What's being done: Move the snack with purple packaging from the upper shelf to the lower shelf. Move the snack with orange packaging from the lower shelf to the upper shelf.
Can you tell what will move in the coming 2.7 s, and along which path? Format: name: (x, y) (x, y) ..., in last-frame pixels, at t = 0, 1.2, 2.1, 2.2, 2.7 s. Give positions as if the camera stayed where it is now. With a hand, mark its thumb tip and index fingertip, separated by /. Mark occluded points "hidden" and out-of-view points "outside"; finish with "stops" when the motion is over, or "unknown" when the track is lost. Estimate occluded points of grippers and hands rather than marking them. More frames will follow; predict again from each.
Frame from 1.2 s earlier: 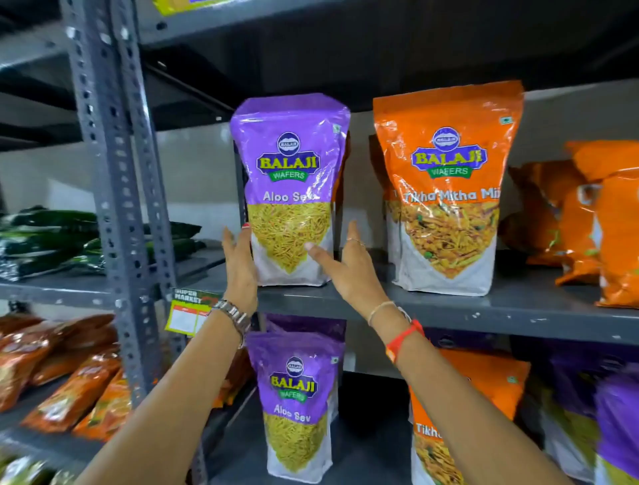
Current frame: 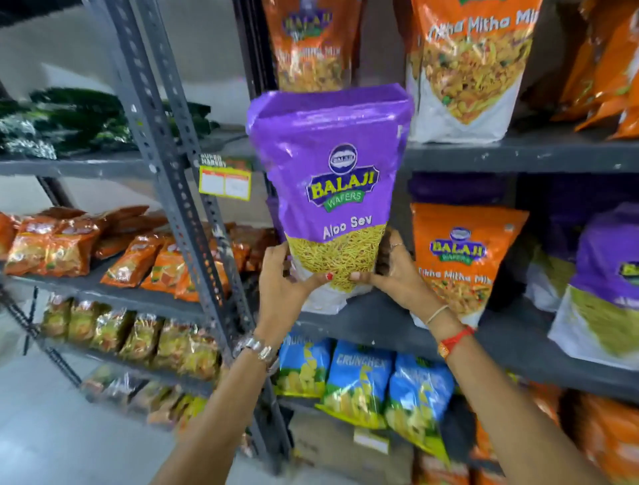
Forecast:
purple Balaji Aloo Sev pouch: (334, 200) (373, 251) stops
orange Balaji Tikha Mitha Mix pouch: (459, 264) (459, 264) (465, 275) (468, 276) (437, 194)
left hand: (335, 271)/(307, 242) (402, 311)/(390, 291) (451, 324)/(427, 304) (452, 328)/(426, 308) (425, 262)/(395, 242)
right hand: (348, 276)/(365, 233) (442, 310)/(468, 296) (463, 330)/(486, 315) (467, 335)/(490, 320) (446, 271)/(473, 244)

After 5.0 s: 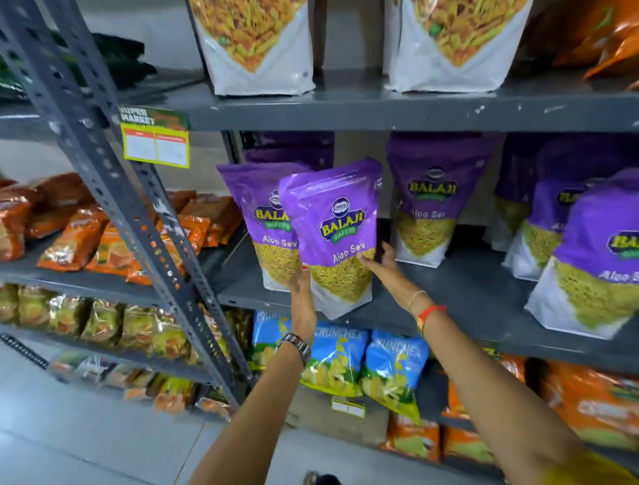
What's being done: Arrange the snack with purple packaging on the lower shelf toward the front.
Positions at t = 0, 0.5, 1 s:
purple Balaji Aloo Sev pouch: (337, 238) (371, 231) (433, 235)
left hand: (308, 269)/(301, 262) (340, 255)/(342, 256) (399, 253)/(404, 260)
right hand: (352, 258)/(374, 244) (379, 259)/(390, 259) (435, 265)/(450, 268)

